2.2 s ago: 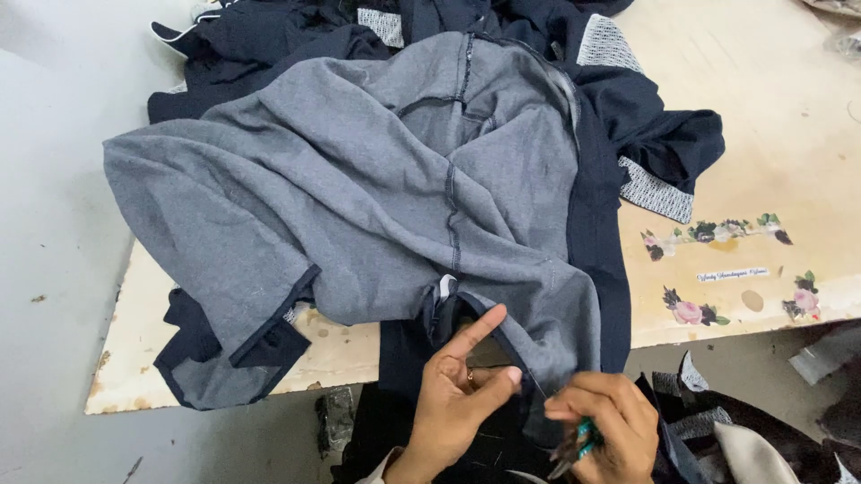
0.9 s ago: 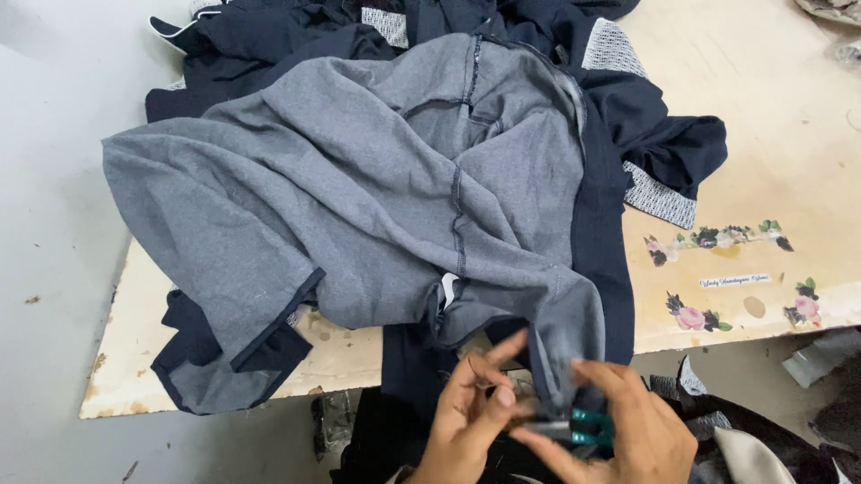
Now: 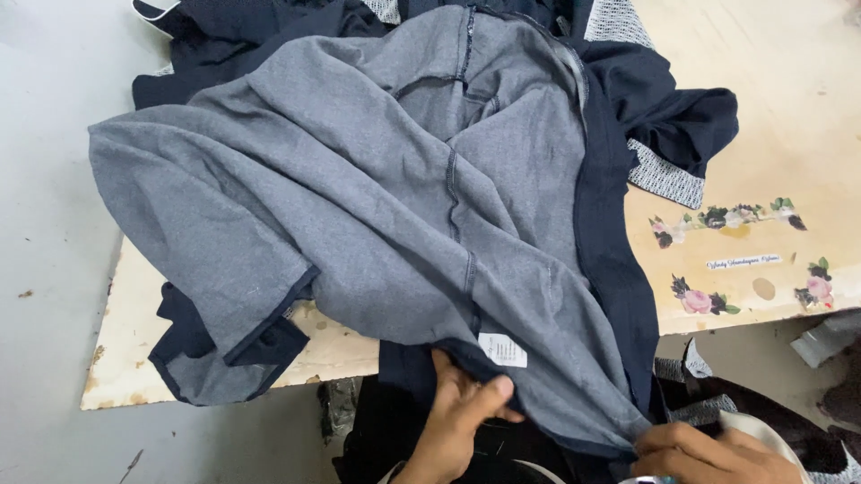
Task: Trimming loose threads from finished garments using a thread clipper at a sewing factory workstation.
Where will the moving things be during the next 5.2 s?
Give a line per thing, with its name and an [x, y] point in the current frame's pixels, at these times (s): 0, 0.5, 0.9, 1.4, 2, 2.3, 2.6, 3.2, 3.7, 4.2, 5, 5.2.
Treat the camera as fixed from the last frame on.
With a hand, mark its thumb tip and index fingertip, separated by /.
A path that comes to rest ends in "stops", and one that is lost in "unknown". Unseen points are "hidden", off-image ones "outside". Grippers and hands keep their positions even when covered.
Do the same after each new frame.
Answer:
teal thread clipper: [659, 480] [639, 464] [585, 462] [587, 445] [589, 428] [559, 426] [550, 426] [537, 421] [529, 417] [522, 411] [582, 409] [539, 385]
left hand: [505, 382]/[471, 336] [511, 398]/[504, 355] [502, 423]/[495, 422] [507, 427]/[506, 417] [517, 412]/[509, 413] [516, 417]/[508, 421] [510, 417]/[488, 440] [506, 420]/[481, 445] [502, 418]/[473, 443] [503, 414]/[476, 437] [494, 347]/[484, 356] [511, 356]/[488, 368]
right hand: [668, 463]/[635, 475] [596, 440]/[588, 409] [550, 431]/[537, 423] outside/[571, 483] [565, 434]/[567, 377] [538, 430]/[547, 400] [528, 433]/[537, 400] [519, 429]/[524, 395] [514, 422]/[532, 390] [520, 416]/[534, 390] [559, 376]/[555, 357] [553, 362]/[513, 346]

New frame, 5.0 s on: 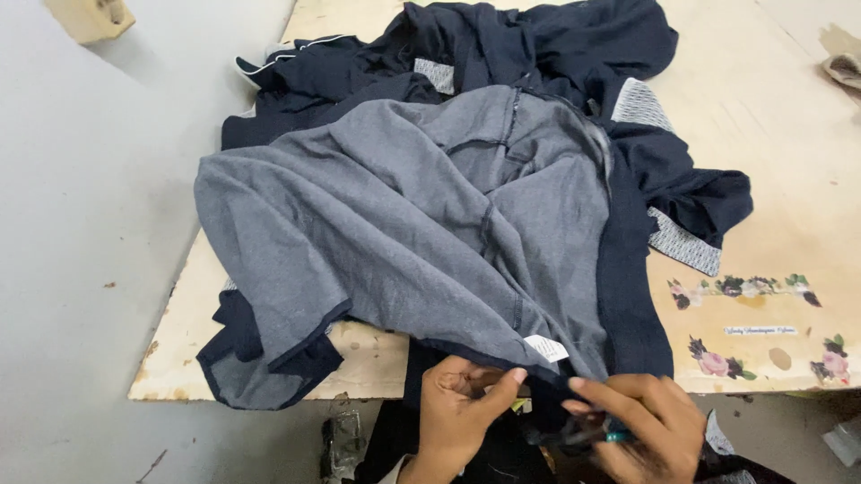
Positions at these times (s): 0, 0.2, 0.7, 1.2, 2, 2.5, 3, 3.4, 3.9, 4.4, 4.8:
navy shirt with grey inside: [451, 242] [451, 242] [448, 240] [450, 242] [448, 248] [447, 263] [456, 286] [432, 295] [439, 287] stops
teal thread clipper: [599, 432] [561, 405] [589, 383] [563, 387] [622, 423] [563, 360] [514, 308] [480, 272] [574, 355] [552, 389] [598, 403]
left hand: [519, 374]/[509, 382] [534, 381]/[512, 392] [517, 371]/[472, 385] [521, 384]/[509, 397] [529, 400]/[516, 385] [469, 383]/[466, 351] [409, 326]/[440, 307] [406, 329]/[421, 311] [448, 343]/[481, 334] [499, 343]/[509, 325] [493, 343]/[486, 321]
right hand: [578, 401]/[576, 382] [573, 386]/[539, 368] [578, 388]/[585, 368] [552, 390]/[559, 377] [569, 424]/[572, 399] unknown

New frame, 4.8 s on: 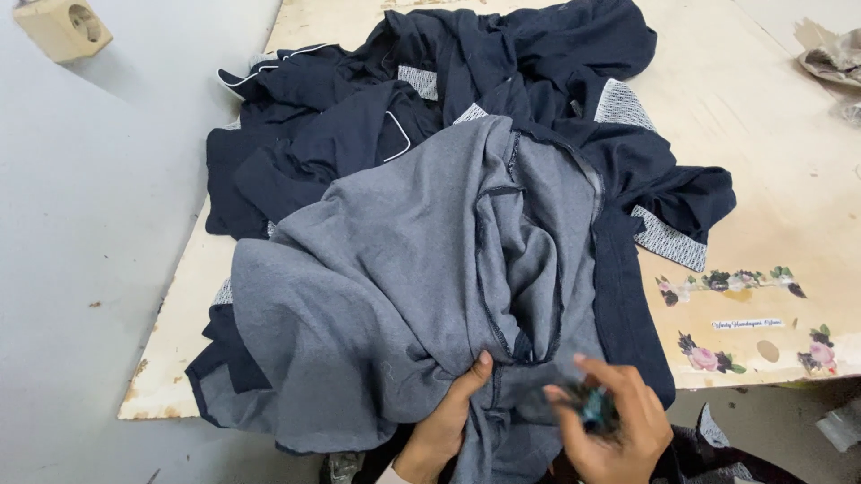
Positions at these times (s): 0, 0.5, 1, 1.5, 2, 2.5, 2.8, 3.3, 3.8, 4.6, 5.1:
navy shirt with grey inside: [433, 296] [432, 302] [493, 304] [514, 296] [547, 280] [560, 267] [551, 274] [536, 282] [535, 282] [528, 276] [535, 273]
teal thread clipper: [589, 407] [555, 385] [597, 332] [631, 290] [638, 243] [653, 245] [621, 334] [658, 378] [614, 403] [694, 373] [760, 377]
left hand: [484, 350]/[478, 327] [483, 357]/[479, 327] [258, 374]/[266, 345] [339, 328]/[327, 296] [264, 270]/[285, 262] [315, 271]/[338, 258] [364, 327]/[340, 310] [317, 316]/[326, 329] [429, 357]/[431, 360] [308, 346]/[296, 319] [322, 341]/[321, 320]
right hand: [567, 390]/[572, 374] [533, 379]/[552, 367] [785, 260]/[801, 266] [593, 288]/[618, 219] [614, 247]/[630, 232] [634, 246]/[645, 217] [617, 353]/[630, 318] [642, 377]/[621, 361] [569, 398]/[588, 362] [678, 351]/[666, 325] [736, 372]/[748, 341]

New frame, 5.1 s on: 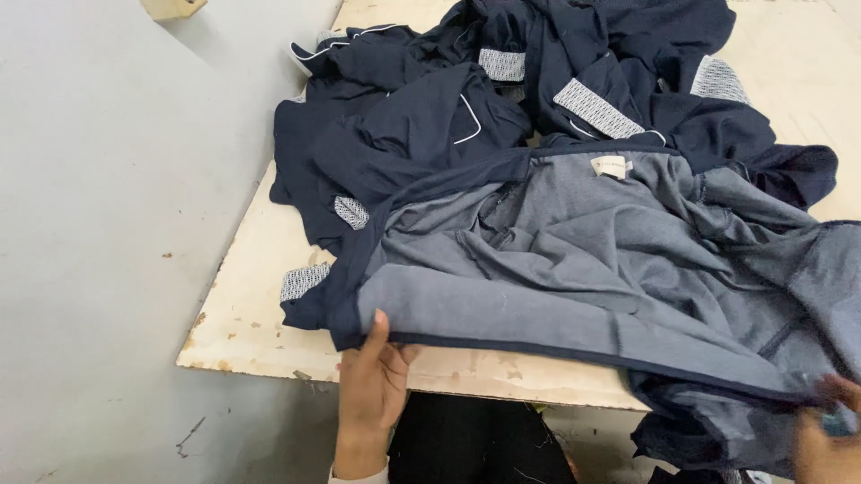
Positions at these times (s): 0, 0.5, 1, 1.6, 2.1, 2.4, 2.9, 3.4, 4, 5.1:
teal thread clipper: [834, 419] [574, 403] [518, 375] [517, 399] [531, 377] [508, 383] [509, 381] [511, 406] [522, 393] [518, 389]
left hand: [382, 315]/[380, 294] [434, 337]/[392, 299] [447, 353]/[413, 314] [457, 371]/[432, 353] [456, 369]/[429, 346] [464, 376]/[438, 345] [464, 381]/[430, 356] [462, 383]/[432, 345] [476, 396]/[474, 410] [472, 400]/[436, 401]
right hand: [804, 410]/[824, 379] [548, 419]/[560, 377] [484, 385]/[505, 347] [486, 374]/[478, 365] [505, 373]/[510, 363] [482, 383]/[499, 370] [488, 377]/[498, 379] [530, 376]/[505, 370] [495, 402]/[508, 379] [488, 407]/[496, 380]

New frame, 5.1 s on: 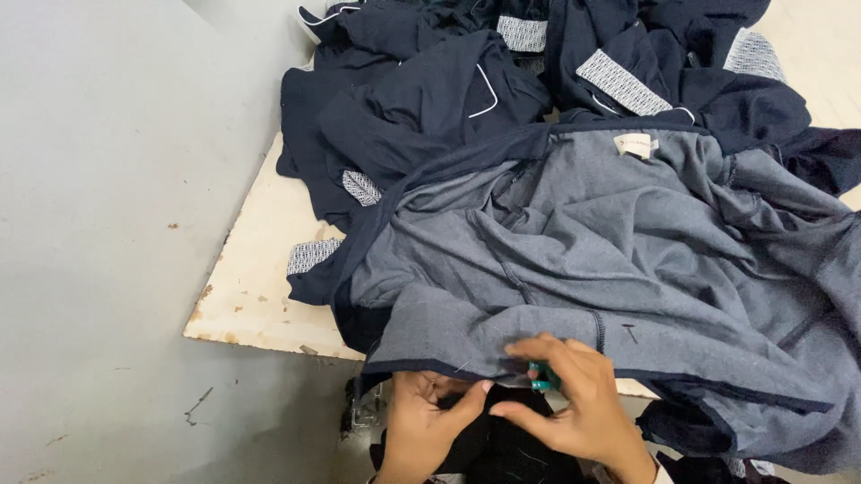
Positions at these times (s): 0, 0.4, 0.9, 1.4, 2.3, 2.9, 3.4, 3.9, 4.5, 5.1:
navy shirt with grey inside: [619, 269] [620, 271] [619, 271] [621, 273] [618, 268] [620, 267] [621, 275] [629, 280] stops
teal thread clipper: [533, 378] [530, 430] [561, 419] [593, 384] [516, 442] [557, 474] hidden hidden [593, 422] [542, 382]
left hand: [483, 386]/[445, 386] [479, 377]/[448, 354] [481, 381]/[446, 354] [459, 355]/[459, 324] [475, 363]/[470, 397] [470, 362]/[464, 394] [420, 392]/[436, 379] [416, 358]/[404, 314] [439, 368]/[464, 353] [400, 355]/[437, 329]
right hand: [501, 395]/[509, 367] [505, 411]/[509, 397] [523, 424]/[527, 386] [595, 372]/[573, 355] [513, 412]/[497, 383] outside/[517, 439] [612, 479]/[578, 473] outside [562, 406]/[554, 413] [531, 386]/[544, 373]

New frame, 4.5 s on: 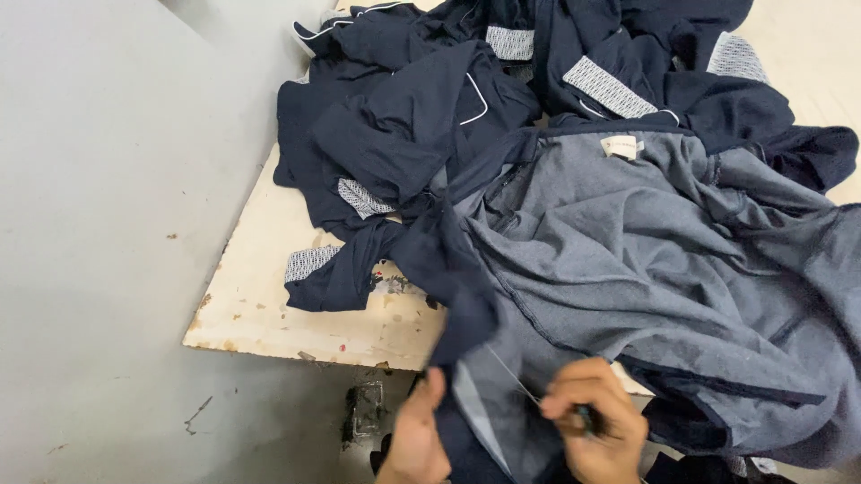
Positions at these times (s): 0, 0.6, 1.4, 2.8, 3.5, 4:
navy shirt with grey inside: [622, 280] [623, 281] [624, 282] [583, 353] [560, 342] [560, 347]
teal thread clipper: [584, 419] [534, 381] [588, 342] [586, 464] [489, 367] [500, 368]
left hand: [435, 371]/[460, 356] [396, 358]/[434, 332] [468, 398]/[443, 346] [283, 268]/[260, 258] [427, 351]/[400, 328] [430, 329]/[418, 335]
right hand: [553, 404]/[546, 412] [524, 386]/[535, 372] [556, 344]/[580, 312] outside/[543, 465] [476, 378]/[466, 350] [470, 379]/[471, 349]

